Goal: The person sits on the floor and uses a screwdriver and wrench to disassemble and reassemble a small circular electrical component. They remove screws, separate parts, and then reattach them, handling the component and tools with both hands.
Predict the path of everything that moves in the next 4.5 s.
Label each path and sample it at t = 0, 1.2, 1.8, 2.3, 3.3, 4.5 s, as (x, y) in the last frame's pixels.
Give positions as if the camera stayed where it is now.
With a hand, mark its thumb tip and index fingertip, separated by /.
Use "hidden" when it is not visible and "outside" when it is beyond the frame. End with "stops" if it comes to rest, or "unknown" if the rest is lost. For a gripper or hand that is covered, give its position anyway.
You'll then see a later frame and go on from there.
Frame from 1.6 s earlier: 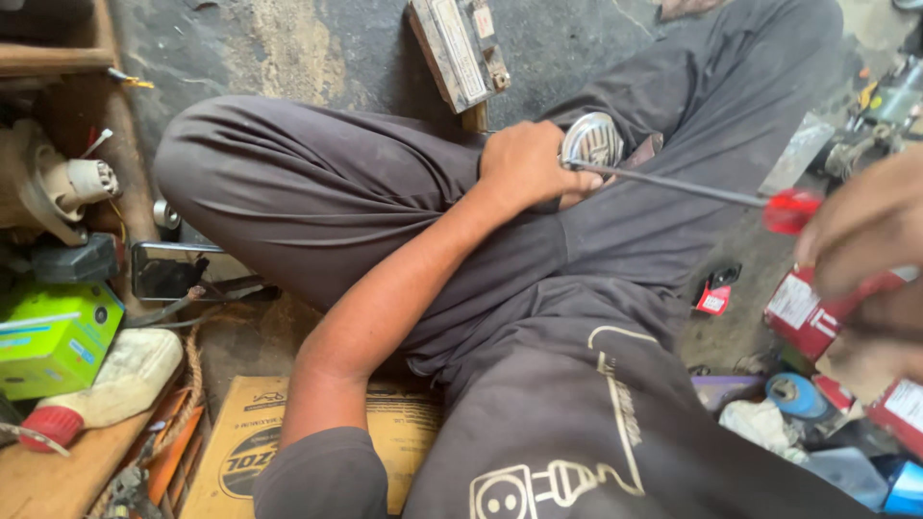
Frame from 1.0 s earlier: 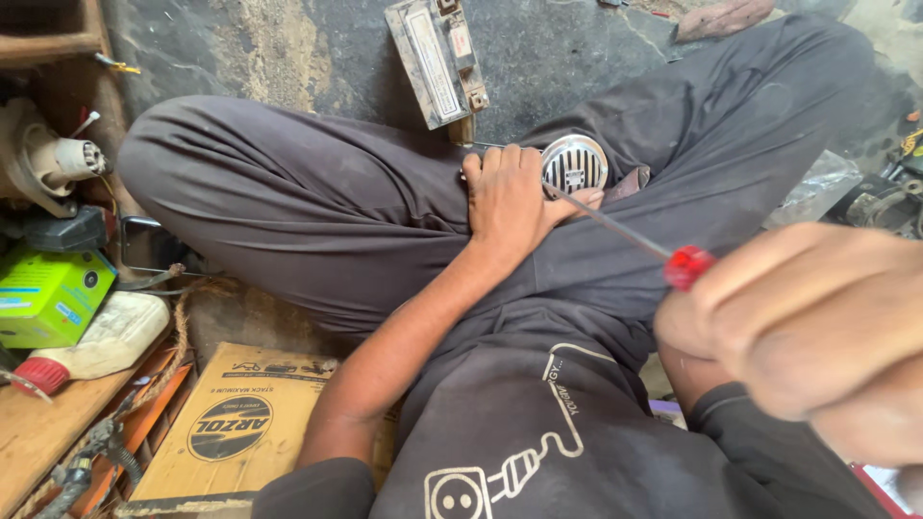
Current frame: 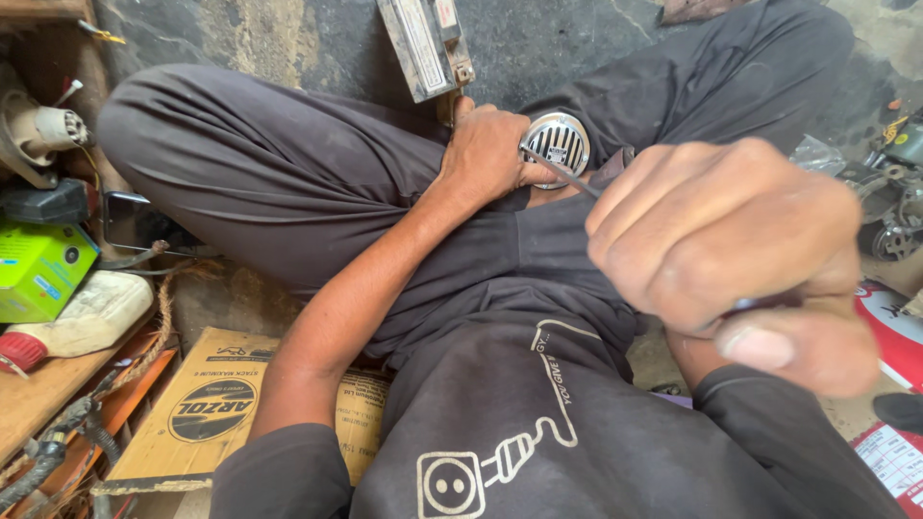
red-handled screwdriver: (588, 190) (602, 215) (847, 163) outside outside outside
round horn with chrome grille: (554, 148) (559, 153) (556, 137) (551, 139) (525, 88) (566, 65)
left hand: (562, 184)/(519, 152) (568, 189)/(526, 151) (569, 162)/(530, 114) (569, 159)/(539, 113) (477, 35)/(539, 24) (497, 68)/outside
right hand: (734, 350)/(726, 322) (646, 328)/(749, 331) (787, 202)/(775, 133) outside (513, 118)/(549, 55) (614, 15)/(536, 34)

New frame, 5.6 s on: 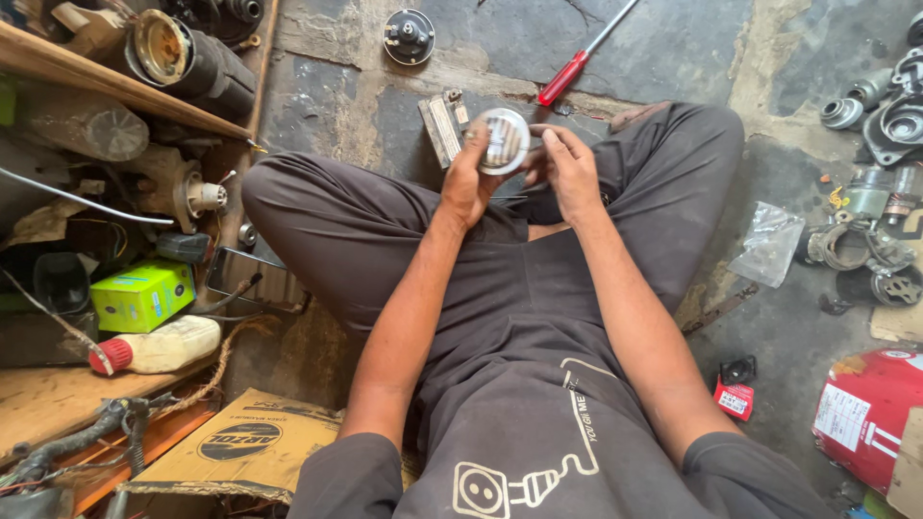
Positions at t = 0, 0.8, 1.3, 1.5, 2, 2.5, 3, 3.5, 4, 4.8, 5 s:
round horn with chrome grille: (500, 141) (509, 158) (482, 170) (486, 170) (496, 172) (496, 178) stops
left hand: (479, 123)/(506, 121) (496, 137)/(503, 113) (460, 136)/(514, 126) (466, 135)/(516, 127) (488, 142)/(519, 136) (490, 142)/(520, 144) (493, 144)/(523, 149) stops
right hand: (550, 132)/(532, 126) (521, 166)/(530, 149) (510, 171)/(509, 161) (506, 175)/(510, 168) (521, 167)/(521, 179) (518, 175)/(521, 170) (520, 189)/(524, 178) (519, 185)/(523, 178) (521, 185)/(523, 174) (528, 184)/(529, 169) (521, 187)/(521, 172)

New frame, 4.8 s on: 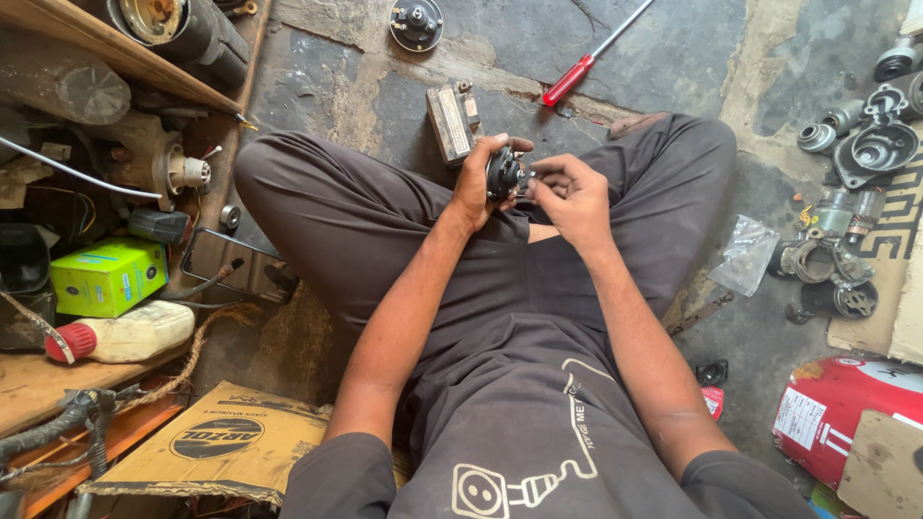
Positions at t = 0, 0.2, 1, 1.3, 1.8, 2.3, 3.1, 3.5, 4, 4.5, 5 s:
left hand: (499, 135)/(529, 147) (501, 137)/(530, 149) (504, 141)/(530, 154) (505, 140)/(531, 151) (505, 141)/(532, 151) (507, 143)/(533, 154) (507, 143)/(531, 151) (482, 129)/(514, 131) (490, 132)/(523, 139) (493, 144)/(516, 148) (510, 158)/(517, 149)
right hand: (531, 183)/(533, 168) (525, 186)/(526, 170) (529, 165)/(535, 189) (536, 170)/(539, 174) (537, 172)/(542, 176) (530, 182)/(536, 181) (532, 175)/(527, 193) (546, 150)/(547, 170) (518, 181)/(526, 171) (517, 178)/(520, 178) (524, 176)/(521, 198)

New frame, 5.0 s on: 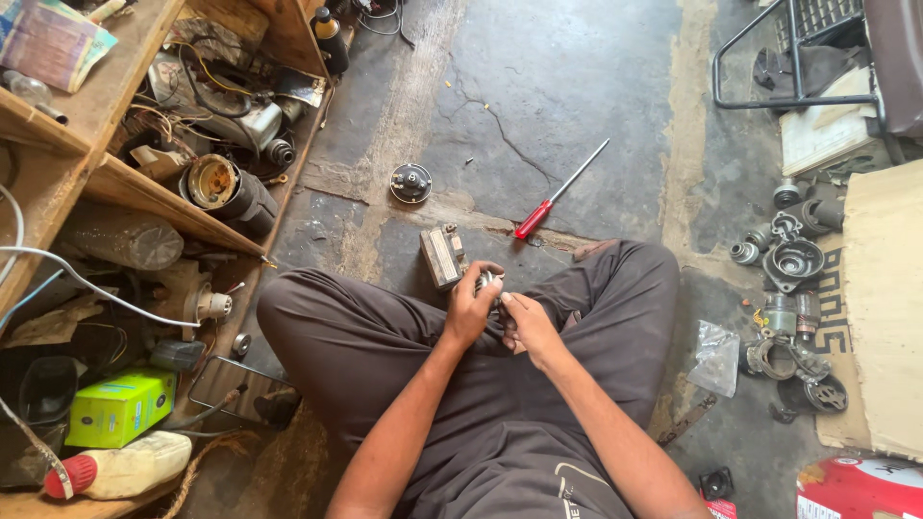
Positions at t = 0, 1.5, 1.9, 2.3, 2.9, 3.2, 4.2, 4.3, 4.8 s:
round horn with chrome grille: (490, 293) (483, 217) stops
round black horn with chrome rim: (411, 183) (411, 180) (416, 178) (521, 211) (522, 246) (524, 252) (546, 269) stops
left hand: (491, 281)/(497, 273) (414, 181)/(410, 163) (423, 169)/(415, 164) (502, 203)/(496, 201) (504, 228)/(497, 247) (509, 232)/(512, 260) (528, 259)/(526, 278) (525, 257)/(524, 275) (527, 262)/(525, 257)
right hand: (505, 295)/(505, 315) (559, 251)/(560, 253) (567, 248)/(570, 250) (557, 224)/(514, 226) (536, 251)/(520, 239) (536, 242)/(515, 245) (562, 259)/(534, 264) (560, 258)/(532, 264) (566, 255)/(538, 259)

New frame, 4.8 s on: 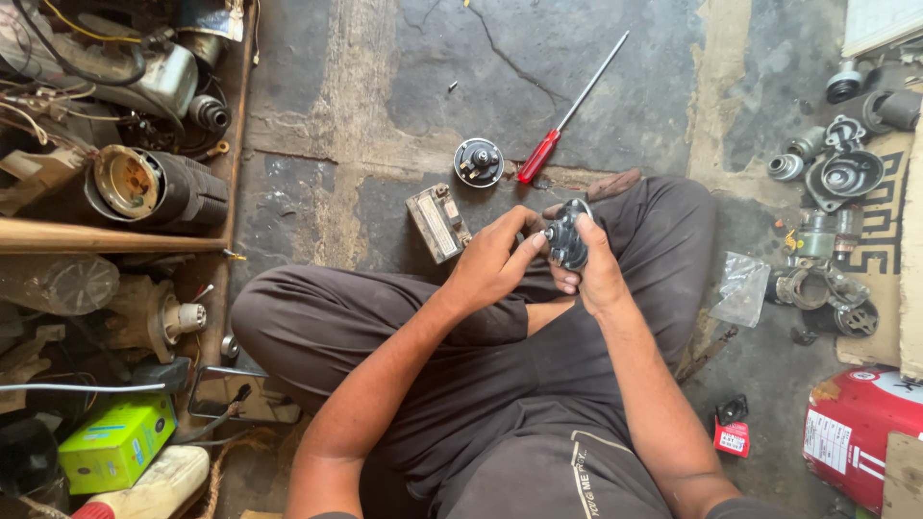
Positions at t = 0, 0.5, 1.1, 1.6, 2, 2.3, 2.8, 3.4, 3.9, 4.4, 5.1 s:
round black horn with chrome rim: (568, 235) (569, 237) (558, 234) (558, 234) (559, 228) (544, 217) stops
left hand: (540, 236)/(536, 228) (542, 239)/(536, 233) (537, 230)/(524, 244) (529, 224)/(526, 244) (524, 219)/(528, 243) (520, 213)/(518, 225) (518, 221)/(514, 210) (513, 215)/(517, 217) (514, 214)/(513, 221) (517, 222)/(519, 211) (514, 220)/(513, 224)
right hand: (584, 215)/(550, 217) (581, 219)/(552, 218) (561, 226)/(547, 214) (563, 224)/(549, 211) (558, 223)/(554, 200) (549, 205)/(534, 196) (545, 201)/(527, 198) (547, 207)/(531, 197) stops

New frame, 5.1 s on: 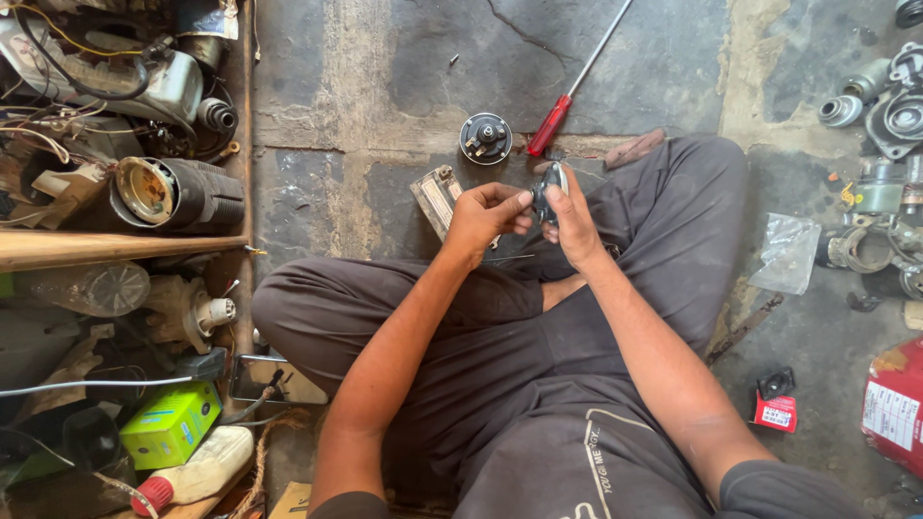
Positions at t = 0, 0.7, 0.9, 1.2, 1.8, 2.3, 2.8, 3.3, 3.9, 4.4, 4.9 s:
round black horn with chrome rim: (549, 195) (550, 191) (549, 192) (548, 190) (548, 190) (549, 191) (547, 192) (548, 191) (543, 186) (707, 236) (838, 344)
left hand: (525, 196)/(525, 200) (521, 197)/(526, 187) (521, 193)/(526, 188) (522, 191)/(523, 198) (525, 195)/(524, 193) (526, 196)/(523, 196) (525, 202)/(524, 191) (520, 191)/(522, 195) (520, 195)/(520, 186) (679, 236)/(678, 227) (803, 341)/(825, 329)
right hand: (554, 188)/(539, 173) (556, 182)/(540, 172) (556, 182)/(540, 171) (556, 182)/(540, 172) (551, 184)/(541, 170) (554, 184)/(540, 170) (550, 187)/(538, 171) (552, 185)/(538, 170) (542, 186)/(536, 165) (724, 241)/(699, 203) (880, 362)/(815, 298)

